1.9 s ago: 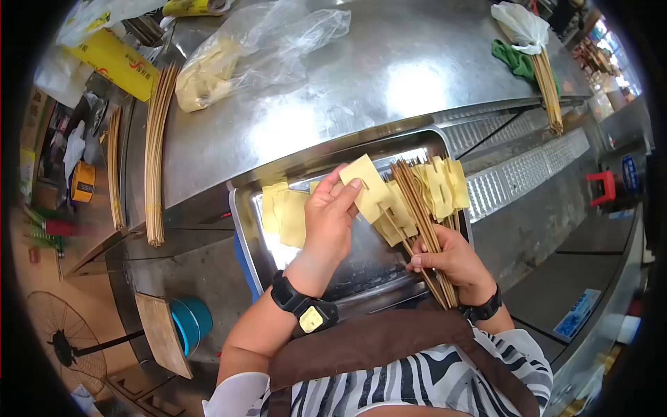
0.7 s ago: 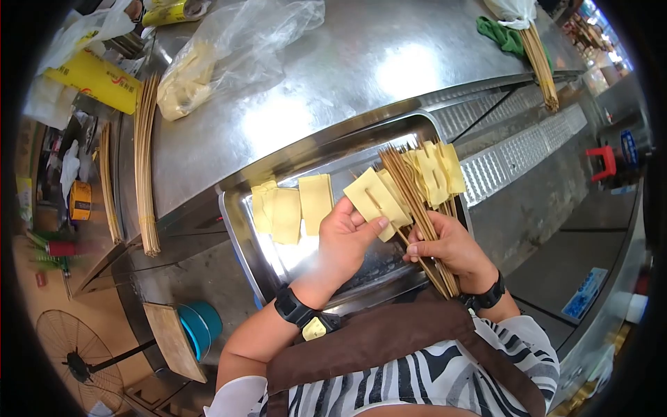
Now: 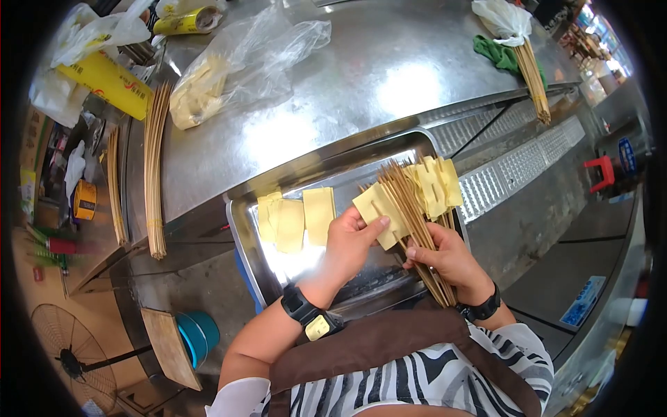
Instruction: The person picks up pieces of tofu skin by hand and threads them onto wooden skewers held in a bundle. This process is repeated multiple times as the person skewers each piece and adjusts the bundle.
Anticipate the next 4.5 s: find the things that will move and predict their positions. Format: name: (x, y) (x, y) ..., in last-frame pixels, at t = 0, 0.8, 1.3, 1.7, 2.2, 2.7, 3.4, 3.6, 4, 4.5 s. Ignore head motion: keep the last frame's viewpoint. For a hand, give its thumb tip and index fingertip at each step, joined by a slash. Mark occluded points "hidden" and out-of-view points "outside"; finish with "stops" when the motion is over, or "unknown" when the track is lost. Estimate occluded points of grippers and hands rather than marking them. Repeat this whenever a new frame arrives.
yellow tofu skin piece: (319, 215) (319, 215) (319, 215) (321, 214) (327, 204) (341, 184) (340, 170) (349, 181) (357, 191) (360, 193)
left hand: (383, 217)/(383, 205) (314, 245)/(321, 229) (312, 243)/(315, 234) (312, 242)/(315, 235) (321, 193)/(329, 190) (333, 177)/(345, 169) (333, 175)/(340, 162) (351, 190)/(350, 170) (351, 188)/(342, 165) (350, 191)/(343, 174)

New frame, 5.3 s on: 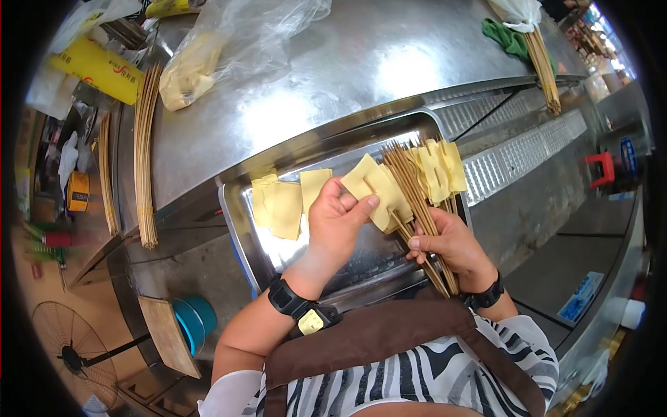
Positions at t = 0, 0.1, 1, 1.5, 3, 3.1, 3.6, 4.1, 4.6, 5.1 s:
yellow tofu skin piece: (373, 190) (380, 198) (384, 198) (381, 200) (386, 197) (386, 198) (388, 199) (389, 201) (393, 206) (394, 205)
yellow tofu skin piece: (314, 186) (314, 186) (314, 186) (318, 199) (336, 159) (335, 160) (338, 162) (361, 182) stops
left hand: (373, 197)/(363, 180) (379, 203)/(371, 184) (324, 212)/(323, 191) (311, 228)/(311, 223) (331, 156)/(332, 146) (333, 156)/(333, 146) (346, 172)/(329, 145) (353, 180)/(349, 162) (344, 169)/(336, 151) (362, 185)/(353, 166)
right hand: (412, 241)/(410, 230) (411, 241)/(409, 230) (423, 227)/(413, 227) (419, 238)/(410, 225) (414, 249)/(419, 239) (414, 249)/(418, 238) (413, 245)/(419, 236) stops

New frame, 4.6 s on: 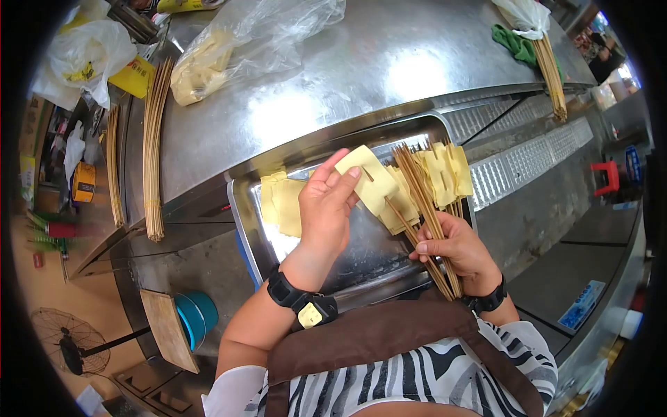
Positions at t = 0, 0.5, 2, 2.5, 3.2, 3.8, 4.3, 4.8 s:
yellow tofu skin piece: (368, 178) (373, 179) (390, 194) (388, 196) (400, 189) (406, 190) (405, 188) (410, 193)
left hand: (353, 169)/(345, 151) (370, 185)/(362, 166) (379, 191)/(368, 178) (309, 171)/(317, 167) (392, 212)/(393, 198) (405, 219)/(407, 211) (404, 217)/(410, 213) (416, 224)/(414, 215)
right hand: (419, 244)/(423, 236) (419, 244)/(422, 233) (430, 228)/(419, 229) (429, 231)/(420, 229) (430, 228)/(429, 207) (426, 233)/(430, 221) (427, 229)/(428, 220) (429, 236)/(433, 236)

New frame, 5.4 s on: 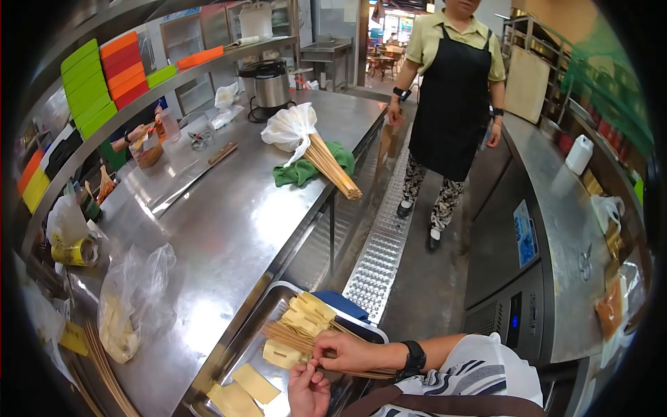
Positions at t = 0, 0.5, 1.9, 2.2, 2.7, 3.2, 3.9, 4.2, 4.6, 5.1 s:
yellow tofu skin piece: (281, 353) (279, 353) (275, 365) (276, 364) (279, 362) (277, 366) hidden hidden hidden hidden
yellow tofu skin piece: (256, 384) (256, 384) (252, 382) (256, 380) (264, 365) (242, 354) (254, 353) (249, 353) (268, 356) (269, 355)
left hand: (311, 365)/(305, 362) (224, 391)/(225, 388) (255, 400)/(253, 400) (226, 377)/(229, 372) (244, 369)/(246, 360) (224, 360)/(225, 351) (248, 365)/(245, 354) (248, 363)/(226, 352) (253, 361)/(245, 350) (252, 363)/(239, 353)
right hand: (320, 363)/(321, 358) (316, 352)/(307, 333) (316, 359)/(313, 359) (318, 364)/(314, 362) (319, 372)/(316, 368) stops

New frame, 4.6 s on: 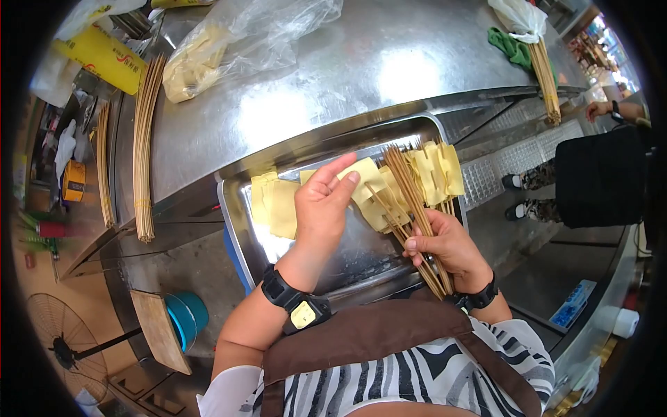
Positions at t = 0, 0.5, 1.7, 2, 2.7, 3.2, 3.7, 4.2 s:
yellow tofu skin piece: (363, 180) (364, 180) (383, 203) stops
yellow tofu skin piece: (306, 176) (306, 176) (306, 176) (306, 176) (306, 176) (322, 196) (338, 181) (333, 154)
left hand: (355, 175)/(353, 157) (356, 176)/(339, 155) (386, 206)/(384, 184) (384, 193)/(384, 184) (312, 221)/(317, 200) (311, 218)/(309, 213) (334, 173)/(341, 163) (332, 154)/(331, 142)
right hand: (408, 242)/(410, 231) (407, 241)/(411, 231) (409, 239)/(407, 228) (414, 231)/(411, 221) (419, 229)/(409, 224) (417, 231)/(414, 225) (410, 242)/(413, 235) (409, 244)/(410, 233)

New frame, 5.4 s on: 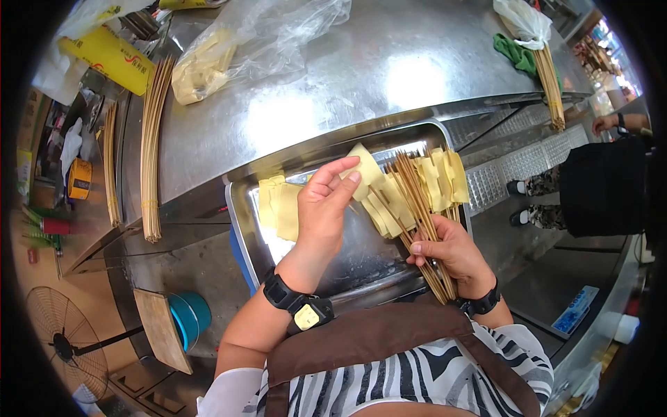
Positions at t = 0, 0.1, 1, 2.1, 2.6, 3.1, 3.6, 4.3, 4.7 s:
yellow tofu skin piece: (363, 172) (366, 178) (371, 182) (389, 205) (391, 202) (387, 203) (385, 205) (386, 201) (396, 193)
left hand: (355, 176)/(356, 159) (358, 180)/(356, 161) (365, 185)/(349, 161) (385, 205)/(387, 189) (394, 194)/(393, 185) (324, 222)/(329, 201) (312, 229)/(317, 220) (312, 222)/(312, 218) (313, 223)/(316, 219)
right hand: (413, 245)/(411, 233) (413, 245)/(411, 233) (414, 244)/(414, 233) (414, 242)/(413, 232) (424, 237)/(418, 234) (424, 233)/(417, 229) (422, 231)/(417, 232) (421, 228)/(415, 229) (416, 224)/(412, 226)

